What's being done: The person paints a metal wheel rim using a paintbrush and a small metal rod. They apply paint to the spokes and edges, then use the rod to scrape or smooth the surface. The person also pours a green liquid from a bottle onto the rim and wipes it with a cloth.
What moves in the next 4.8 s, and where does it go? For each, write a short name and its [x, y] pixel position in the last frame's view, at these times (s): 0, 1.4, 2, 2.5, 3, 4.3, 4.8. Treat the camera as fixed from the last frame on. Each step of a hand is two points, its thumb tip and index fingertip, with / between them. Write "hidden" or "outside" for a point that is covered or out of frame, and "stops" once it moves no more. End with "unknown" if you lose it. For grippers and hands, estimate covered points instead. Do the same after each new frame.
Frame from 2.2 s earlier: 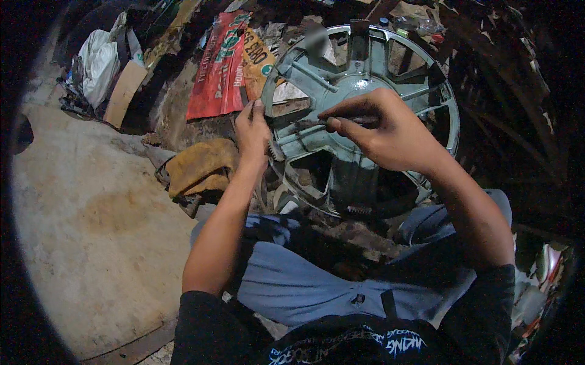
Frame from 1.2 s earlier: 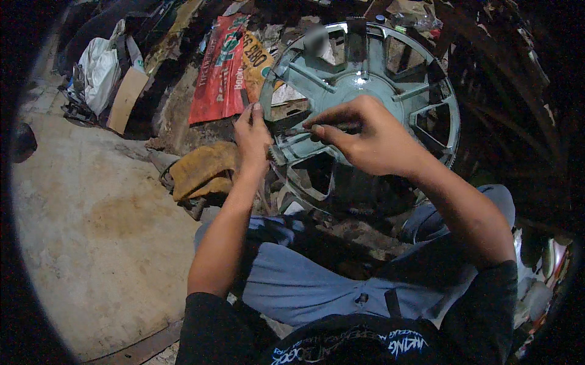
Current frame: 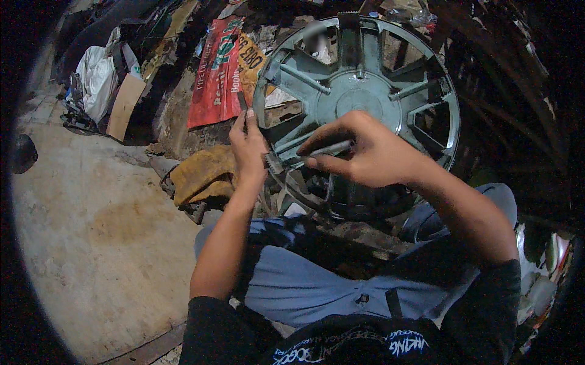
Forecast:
thin grey paintbrush: [318, 154] [317, 138] [315, 144] [311, 145] [310, 146] [321, 144] [313, 150]
left hand: [249, 111]/[253, 113] [246, 116]/[258, 119] [246, 118]/[257, 122] [246, 120]/[259, 123] [246, 119]/[257, 122] [265, 95]/[274, 108] [265, 104]/[271, 122]
right hand: [318, 161]/[312, 152] [300, 153]/[298, 150] [300, 158]/[295, 150] [303, 159]/[299, 148] [299, 155]/[298, 144] [308, 152]/[303, 145] [305, 159]/[301, 154]

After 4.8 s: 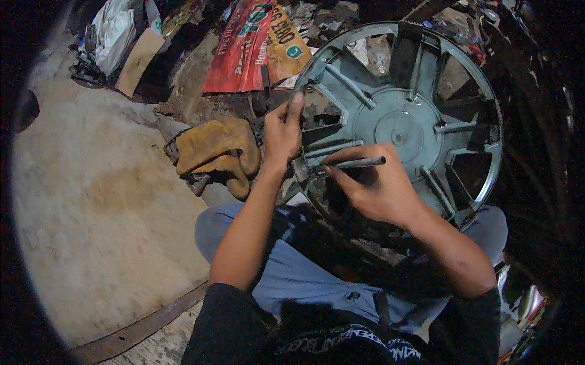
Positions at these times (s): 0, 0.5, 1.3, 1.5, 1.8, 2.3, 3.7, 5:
grey-green spoked wheel rim: [399, 133] [395, 132] [395, 131] [396, 128] [395, 129] [393, 127] [394, 126] [391, 123]
thin grey paintbrush: [346, 164] [350, 171] [355, 168] [365, 158] [355, 172] [353, 164] [359, 177] [355, 165]
left hand: [300, 96]/[301, 114] [293, 97]/[297, 118] [290, 101]/[295, 119] [289, 100]/[293, 117] [289, 101]/[294, 117] [287, 102]/[295, 115] [289, 102]/[296, 117] [283, 101]/[293, 110]
right hand: [336, 172]/[332, 165] [339, 176]/[333, 169] [344, 176]/[335, 168] [348, 166]/[339, 155] [341, 177]/[333, 168] [337, 175]/[330, 166] [345, 181]/[338, 173] [341, 172]/[336, 162]

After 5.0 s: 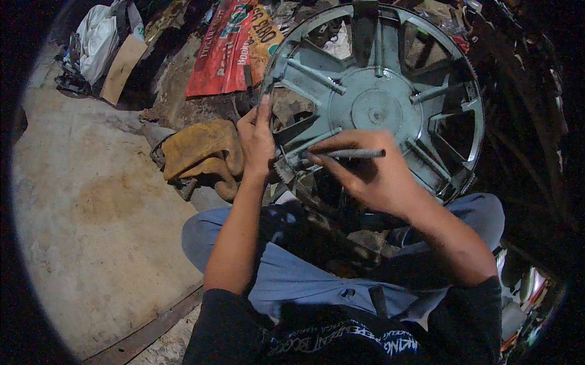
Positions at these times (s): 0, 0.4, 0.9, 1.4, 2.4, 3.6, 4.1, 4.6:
thin grey paintbrush: [340, 154] [344, 141] [329, 141] [336, 146] [463, 182] [390, 186] [389, 188] [413, 185]
left hand: [265, 95]/[275, 105] [266, 99]/[285, 103] [267, 98]/[285, 102] [268, 98]/[288, 99] [261, 95]/[276, 100] [262, 93]/[271, 105] [266, 95]/[272, 110] [250, 95]/[269, 101]
right hand: [326, 162]/[321, 152] [332, 146]/[328, 132] [321, 153]/[314, 141] [325, 150]/[321, 144] [450, 173]/[455, 159] [378, 202]/[370, 195] [374, 200]/[372, 197] [392, 188]/[392, 187]

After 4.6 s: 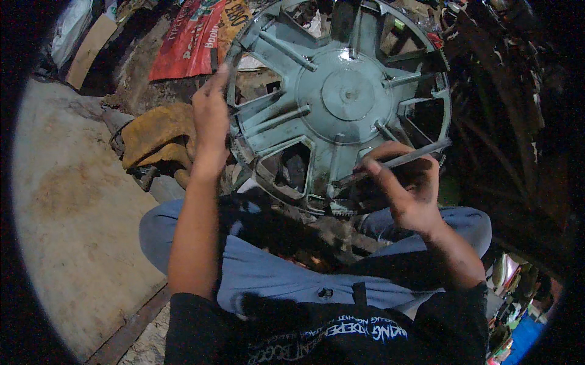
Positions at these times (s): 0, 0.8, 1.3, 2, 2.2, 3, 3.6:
grey-green spoked wheel rim: [345, 98] [350, 107] [353, 110] [355, 108] [350, 111] [345, 110] [341, 104]
thin grey paintbrush: [393, 162] [390, 166] [350, 171] [333, 167] [417, 137] [472, 191] [423, 210]
left hand: [218, 64]/[237, 75] [239, 86]/[227, 84] [249, 71]/[243, 75] [251, 65]/[238, 64] [250, 60]/[233, 57] [234, 117]/[222, 104] [234, 140]/[229, 126]
right hand: [370, 165]/[370, 164] [367, 163]/[365, 155] [345, 180]/[328, 162] [325, 179]/[312, 168] [430, 140]/[414, 123] [485, 196]/[477, 180] [415, 222]/[409, 203]

